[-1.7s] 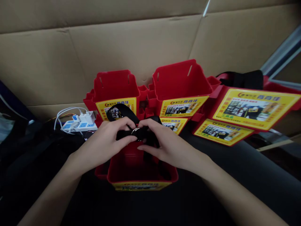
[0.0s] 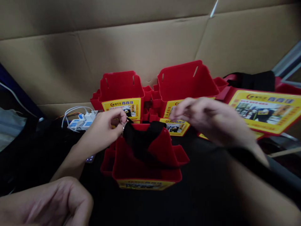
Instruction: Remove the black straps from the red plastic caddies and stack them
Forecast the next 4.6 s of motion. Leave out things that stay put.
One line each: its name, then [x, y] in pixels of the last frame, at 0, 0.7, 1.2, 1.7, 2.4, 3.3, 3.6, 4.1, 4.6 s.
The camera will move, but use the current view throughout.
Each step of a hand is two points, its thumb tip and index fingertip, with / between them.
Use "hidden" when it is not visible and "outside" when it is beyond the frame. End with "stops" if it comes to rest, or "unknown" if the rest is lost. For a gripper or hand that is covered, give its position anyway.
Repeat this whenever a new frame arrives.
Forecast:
red plastic caddy with yellow label: [145, 162] [145, 162] [145, 162] [145, 162] [145, 162] [116, 165] [151, 166] [160, 162] [163, 160]
black strap with metal rings: [141, 138] [147, 137] [153, 115] [139, 144] [169, 159] [119, 133] [137, 136] [148, 140] [164, 154]
left hand: [121, 126]/[124, 125] [136, 133]/[136, 137] [106, 107]/[104, 116] [93, 129]/[102, 115] [149, 157]/[161, 145] [110, 125]/[116, 120] [131, 127]/[135, 126] [138, 127]/[134, 129] [138, 126]/[135, 129]

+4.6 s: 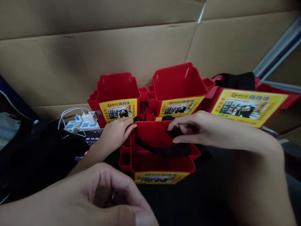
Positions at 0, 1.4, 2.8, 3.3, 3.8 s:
red plastic caddy with yellow label: [159, 154] [156, 167] [143, 166] [138, 160] [135, 160]
black strap with metal rings: [160, 149] [190, 154] [149, 139] [174, 134] [167, 146]
left hand: [135, 125]/[132, 127] [128, 131]/[131, 129] [134, 134]/[144, 129] [131, 134]/[133, 133] [129, 134]/[132, 131]
right hand: [174, 139]/[172, 133] [169, 144]/[156, 135] [153, 128]/[140, 120] [190, 99]/[192, 109] [169, 131]/[156, 121]

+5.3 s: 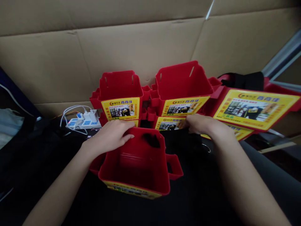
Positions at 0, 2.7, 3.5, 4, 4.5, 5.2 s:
red plastic caddy with yellow label: [136, 163] [122, 116] stops
black strap with metal rings: [183, 137] hidden [32, 157] stops
red plastic caddy with yellow label: [254, 105] [254, 105] [182, 148] [142, 172] [140, 175] [145, 180]
black strap with metal rings: [244, 81] [244, 81] [181, 128] [142, 158] [138, 150] [154, 125]
right hand: [182, 131]/[176, 131] [264, 88]/[284, 75] unknown

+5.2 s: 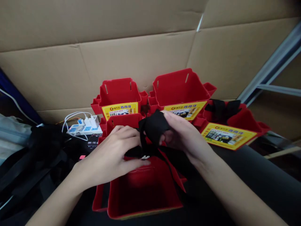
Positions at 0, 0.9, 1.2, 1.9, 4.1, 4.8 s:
black strap with metal rings: [151, 131] [144, 133] [144, 133] [138, 141] [149, 132] [144, 152]
left hand: [148, 160]/[145, 153] [141, 144]/[137, 148] [141, 145]/[137, 146] [120, 128]/[124, 124] [106, 111]/[107, 111] [133, 132]/[139, 131]
right hand: [160, 113]/[154, 118] [144, 143]/[143, 142] [148, 142]/[150, 146] [155, 146]/[152, 140] unknown

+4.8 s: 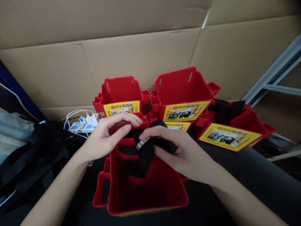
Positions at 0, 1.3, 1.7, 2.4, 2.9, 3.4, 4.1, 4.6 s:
red plastic caddy with yellow label: [143, 181] [143, 183] [144, 177] [144, 180] [164, 196] [157, 180] [155, 185] [155, 179]
black strap with metal rings: [146, 151] [127, 151] [121, 181] [123, 168] [147, 179] [138, 153] [137, 156] [142, 180]
left hand: [135, 130]/[140, 130] [117, 146]/[127, 140] [122, 139]/[128, 141] [124, 141]/[130, 145] [136, 150]/[143, 150] [123, 141]/[127, 135] [126, 147]/[128, 143] [123, 143]/[128, 142]
right hand: [152, 144]/[140, 135] [144, 158]/[136, 151] [145, 191]/[145, 193] [125, 157]/[127, 159] [159, 178]/[175, 182] [149, 158]/[150, 161] [151, 163]/[157, 170] [151, 155]/[169, 168]

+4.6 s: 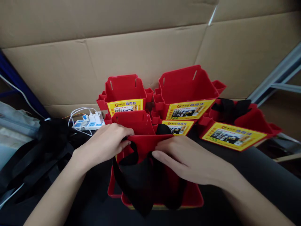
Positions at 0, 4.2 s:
red plastic caddy with yellow label: [158, 176] [222, 172]
black strap with metal rings: [146, 176] [52, 147]
left hand: [127, 140]/[131, 139] [188, 131]/[184, 130]
right hand: [154, 152]/[172, 164] [254, 192]/[237, 184]

